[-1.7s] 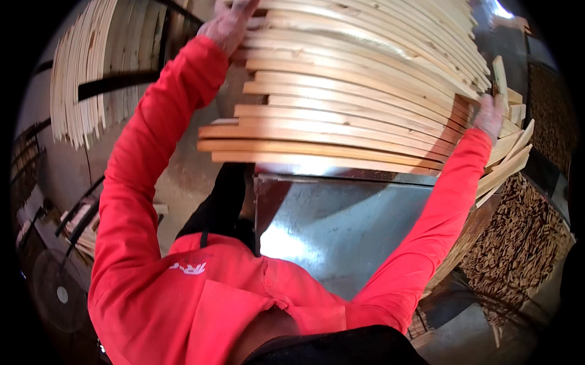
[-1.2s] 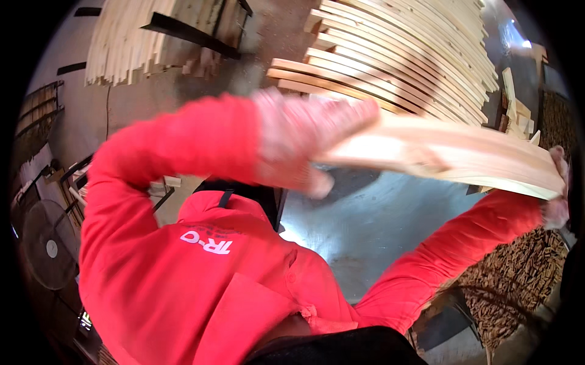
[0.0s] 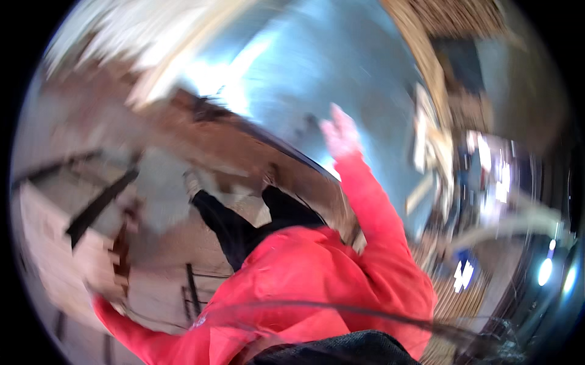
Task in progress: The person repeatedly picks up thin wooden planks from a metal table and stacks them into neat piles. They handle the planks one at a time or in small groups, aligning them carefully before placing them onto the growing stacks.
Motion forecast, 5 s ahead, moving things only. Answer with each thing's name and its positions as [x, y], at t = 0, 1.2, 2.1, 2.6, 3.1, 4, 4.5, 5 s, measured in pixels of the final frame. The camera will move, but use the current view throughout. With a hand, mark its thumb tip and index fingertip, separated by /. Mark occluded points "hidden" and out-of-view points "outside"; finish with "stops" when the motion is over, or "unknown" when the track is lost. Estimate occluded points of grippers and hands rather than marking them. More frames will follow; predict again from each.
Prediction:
cracked orange-brown plank: hidden [428, 141] [404, 177] [392, 206] stops
stack of pale planks: hidden [414, 152] [408, 158] [375, 165] [404, 167] [378, 172] [383, 163] [399, 167]
bunch of pale planks: hidden [438, 157] [418, 165] [412, 165] [412, 165] [412, 165] [412, 165] [396, 172]
left hand: [74, 256]/[69, 255] [424, 120]/[420, 102] [395, 178]/[394, 175] [371, 134]/[363, 132] [384, 146]/[376, 145] [366, 153]/[361, 137] [372, 149]/[364, 125] [399, 169]/[392, 153]
right hand: [329, 127]/[340, 111] [423, 178]/[420, 183] [416, 179]/[413, 177] [414, 182]/[410, 176] [395, 187]/[401, 169] [381, 190]/[393, 175] [389, 186]/[405, 172] [397, 185]/[407, 173]

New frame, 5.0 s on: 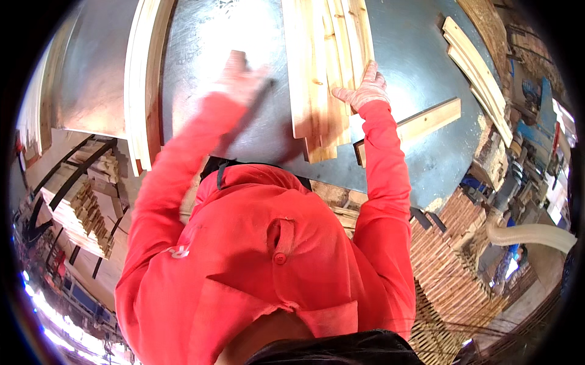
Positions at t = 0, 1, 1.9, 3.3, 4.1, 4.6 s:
cracked orange-brown plank: [314, 133] [314, 133] [314, 133] [321, 95] [362, 11] [391, 92]
stack of pale planks: [146, 73] [146, 73] [146, 73] [156, 64] [163, 37] [163, 37]
bunch of pale planks: [329, 64] [298, 70] [204, 93] hidden hidden hidden
left hand: [260, 57]/[232, 36] [280, 70]/[266, 62] [169, 95]/[153, 88] [170, 106]/[137, 86] [227, 98]/[193, 63] [353, 103]/[364, 86]
right hand: [337, 90]/[375, 64] [290, 140]/[303, 101] [202, 138]/[226, 98] [323, 120]/[323, 108] [354, 55]/[356, 39] [451, 169]/[484, 168]

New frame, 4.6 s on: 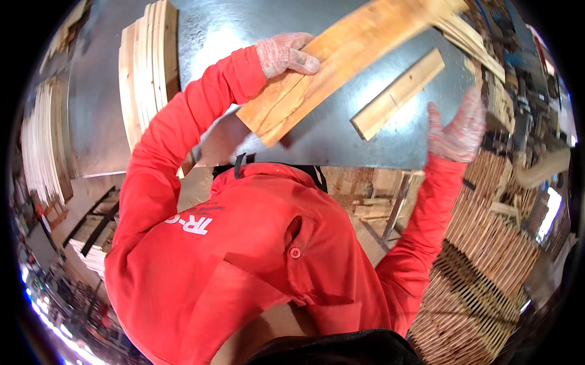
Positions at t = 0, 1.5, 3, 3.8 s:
cracked orange-brown plank: [352, 50] [436, 203] hidden hidden
pale knotted plank: [399, 94] [413, 81] [246, 60] hidden
left hand: [322, 71]/[332, 58] [365, 104]/[371, 77] [123, 106]/[111, 114] [155, 129]/[120, 123]
right hand: [443, 104]/[471, 88] [413, 192]/[410, 192] [252, 112]/[266, 105] [247, 11]/[249, 1]

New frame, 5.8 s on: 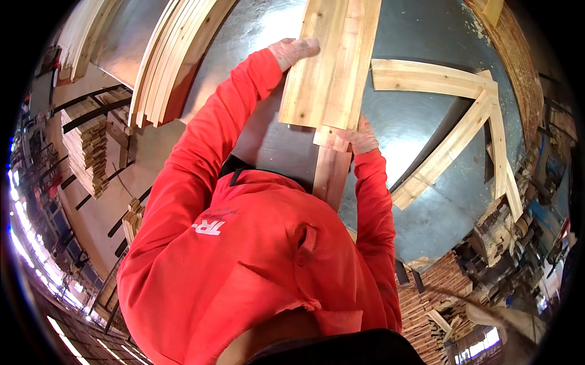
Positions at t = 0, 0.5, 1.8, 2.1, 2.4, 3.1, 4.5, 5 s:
stack of pale planks: [174, 50] [174, 50] [196, 39] [204, 36] stops
bunch of pale planks: [331, 59] [326, 62] [221, 34] hidden hidden hidden hidden hidden
pale wooden plank: [434, 78] [434, 78] [434, 78] [434, 78] [437, 43] [401, 70] hidden hidden
pale wooden planks: [446, 153] [446, 153] [446, 153] [446, 153] [461, 102] [462, 92] hidden hidden
pale wooden plank: hidden hidden [501, 101] [501, 101] [501, 101] [501, 101] [494, 102] [440, 42]
pale wooden plank: hidden hidden hidden [506, 135] [506, 135] [506, 135] [506, 135] [476, 74]
left hand: [320, 48]/[313, 46] [309, 54]/[289, 37] [131, 66]/[122, 60] [131, 34]/[131, 28] [356, 87]/[368, 46] [328, 99]/[343, 85] [332, 91]/[327, 39] [354, 87]/[361, 53]
right hand: [339, 125]/[344, 108] [341, 111]/[341, 97] [203, 76]/[231, 51] [394, 81]/[434, 90] [411, 138]/[444, 134] [423, 116]/[446, 104] [447, 81]/[459, 99] [476, 112]/[494, 83]

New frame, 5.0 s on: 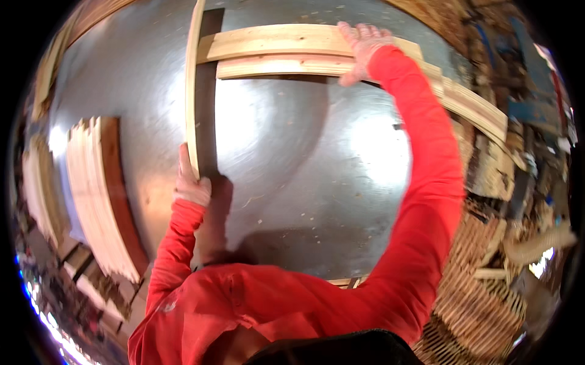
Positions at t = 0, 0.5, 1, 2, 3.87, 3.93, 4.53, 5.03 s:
pale wooden plank: [192, 87] [117, 198] [142, 221] hidden hidden hidden hidden hidden
pale wooden plank: [306, 40] [222, 101] [184, 177] [267, 155] hidden hidden hidden hidden
pale wooden plank: hidden hidden [310, 132] [310, 132] [286, 159] [261, 159] [213, 164] [181, 168]
pale wooden plank: hidden hidden [397, 100] [397, 100] [397, 100] [397, 100] [274, 91] [294, 77]
left hand: [202, 175]/[183, 145] [158, 235]/[149, 201] [202, 218]/[176, 198] [206, 215]/[215, 193] [188, 231]/[157, 210] [216, 229]/[192, 196] [213, 170]/[211, 163] [187, 178]/[177, 171]
right hand: [348, 78]/[345, 23] [294, 114]/[293, 91] [181, 177]/[203, 172] [271, 136]/[265, 134] [278, 170]/[292, 130] [251, 166]/[263, 126] [252, 145]/[282, 107] [319, 102]/[314, 60]

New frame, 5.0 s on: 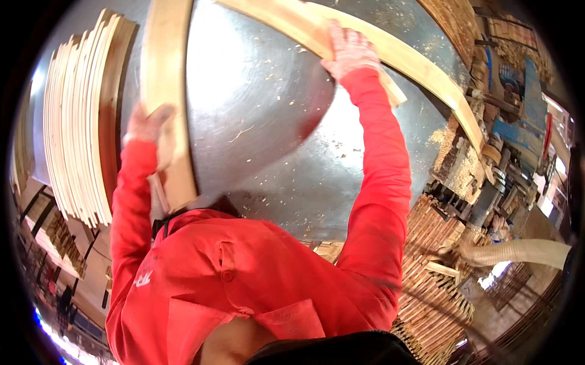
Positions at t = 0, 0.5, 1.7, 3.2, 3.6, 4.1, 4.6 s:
stack of pale planks: [84, 123] [84, 123] [84, 123] [84, 123] [84, 123] [103, 115] [98, 113]
pale wooden plank: [167, 91] [121, 83] hidden hidden hidden hidden hidden
pale wooden plank: [311, 32] [274, 31] [160, 97] hidden hidden hidden hidden
pale wooden plank: [393, 50] [329, 17] [239, 112] hidden hidden hidden hidden
pale wooden plank: hidden [443, 92] [443, 92] [253, 91] [124, 116] [135, 83] [133, 83]
left hand: [168, 107]/[158, 99] [118, 148]/[88, 136] [159, 108]/[141, 89] [131, 159]/[101, 140] [59, 140]/[40, 143] [54, 122]/[58, 114] [50, 85]/[67, 75]
right hand: [330, 61]/[340, 22] [334, 39]/[362, 15] [236, 88]/[266, 66] [234, 145]/[239, 121] [135, 178]/[150, 139] [185, 81]/[201, 80] [171, 41]/[171, 39]

